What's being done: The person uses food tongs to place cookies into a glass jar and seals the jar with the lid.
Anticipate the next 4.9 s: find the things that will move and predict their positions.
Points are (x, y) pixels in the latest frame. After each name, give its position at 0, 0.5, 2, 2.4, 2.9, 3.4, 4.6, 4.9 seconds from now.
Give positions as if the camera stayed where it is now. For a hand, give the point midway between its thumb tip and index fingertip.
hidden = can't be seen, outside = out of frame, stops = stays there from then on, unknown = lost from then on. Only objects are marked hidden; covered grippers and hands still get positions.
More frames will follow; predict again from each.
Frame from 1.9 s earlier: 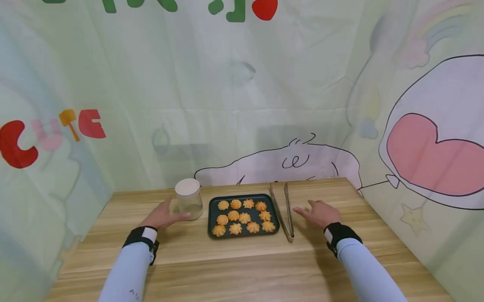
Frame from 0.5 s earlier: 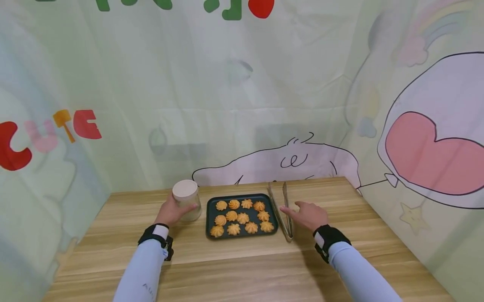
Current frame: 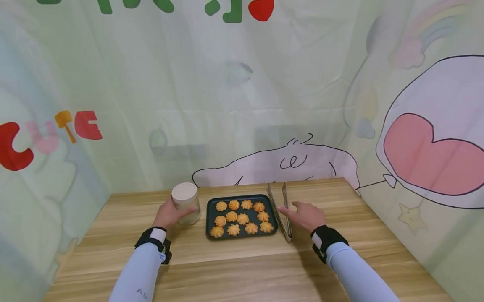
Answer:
clear glass jar: (187, 208) (188, 210) (195, 218) (209, 226) (229, 236) (232, 239) stops
white round jar lid: (184, 192) (186, 194) (198, 200) (214, 210) (237, 226) (241, 232) stops
left hand: (193, 199) (193, 201) (202, 206) (218, 218) (237, 233) (242, 241) (245, 245) (244, 244)
right hand: (291, 207) (292, 207) (283, 206) (271, 206) (252, 210) (244, 223) stops

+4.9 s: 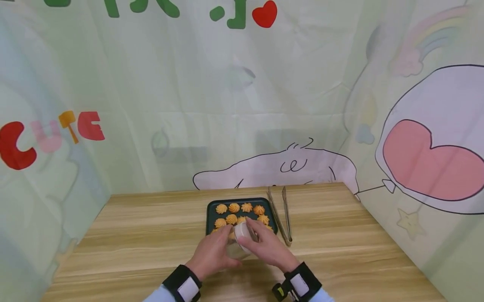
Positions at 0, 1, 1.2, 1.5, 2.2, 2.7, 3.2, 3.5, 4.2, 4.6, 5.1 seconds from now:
white round jar lid: (244, 236) (247, 239) (247, 239) (247, 238) (247, 238) (249, 240) (247, 238) (248, 238) (248, 237) (249, 238) (256, 236)
right hand: (247, 226) (251, 226) (250, 230) (249, 231) (250, 229) (252, 227) (250, 229) (251, 226) (250, 229) (250, 229) (258, 228)

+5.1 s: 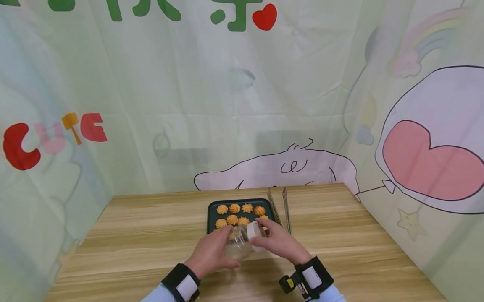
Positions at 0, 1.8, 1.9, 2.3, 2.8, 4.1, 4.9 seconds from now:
clear glass jar: (235, 244) (216, 225) (213, 222) (194, 219) (189, 219) (189, 225) (189, 224)
white round jar lid: (256, 236) hidden (341, 236) (344, 238) (348, 242) stops
left hand: (243, 246) (223, 226) (219, 223) (200, 215) (195, 215) (191, 217) (188, 216)

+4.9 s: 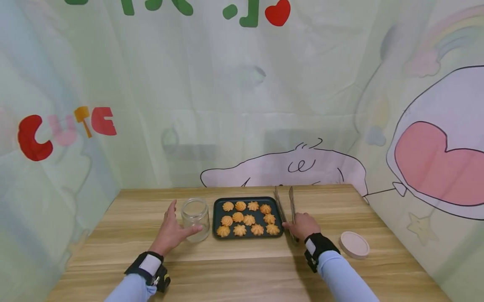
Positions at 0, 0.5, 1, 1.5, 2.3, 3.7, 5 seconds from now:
metal food tongs: (288, 215) (293, 211) (295, 210) (297, 202) (279, 203) (276, 209) (267, 201)
golden swirl cookie: (265, 209) (265, 209) (265, 209) (265, 209) (265, 209) (265, 208) (253, 198)
left hand: (194, 212) (194, 212) (197, 207) (203, 210) (204, 211) (208, 207) (207, 208)
right hand: (295, 225) (302, 225) (309, 219) (308, 215) (294, 216) (293, 220) (284, 214)

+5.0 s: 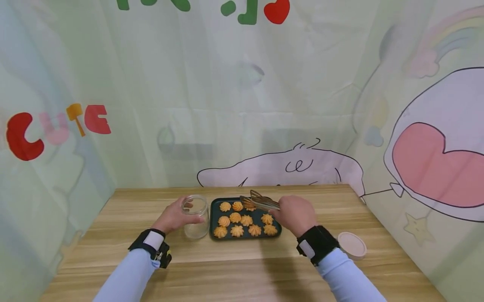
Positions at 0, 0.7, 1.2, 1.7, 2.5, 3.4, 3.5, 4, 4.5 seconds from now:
metal food tongs: (265, 202) (233, 194) (216, 199) (215, 203) (228, 196) (261, 200) (264, 201) (268, 210) (265, 211)
golden swirl cookie: (250, 199) (217, 189) (198, 196) (196, 200) (200, 226) stops
right hand: (282, 215) (254, 208) (237, 213) (235, 215) (246, 211) (277, 216) (281, 218) (284, 224) (279, 226)

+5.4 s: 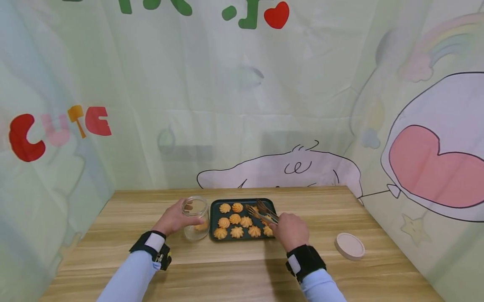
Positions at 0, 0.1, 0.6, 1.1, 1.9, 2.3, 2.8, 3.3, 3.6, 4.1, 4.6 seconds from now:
metal food tongs: (267, 215) (267, 215) (270, 215) (269, 213) (267, 215) (268, 209) (261, 200) (247, 195) (233, 195) (217, 202) (217, 202)
golden star-shaped cookie: (255, 210) (255, 210) (254, 212) (251, 213) (255, 209) (255, 203) (248, 191) (231, 186) (217, 187) (201, 195) (193, 228)
right hand: (280, 229) (281, 230) (285, 228) (284, 228) (282, 228) (283, 224) (276, 215) (262, 211) (251, 211) (238, 217) (239, 219)

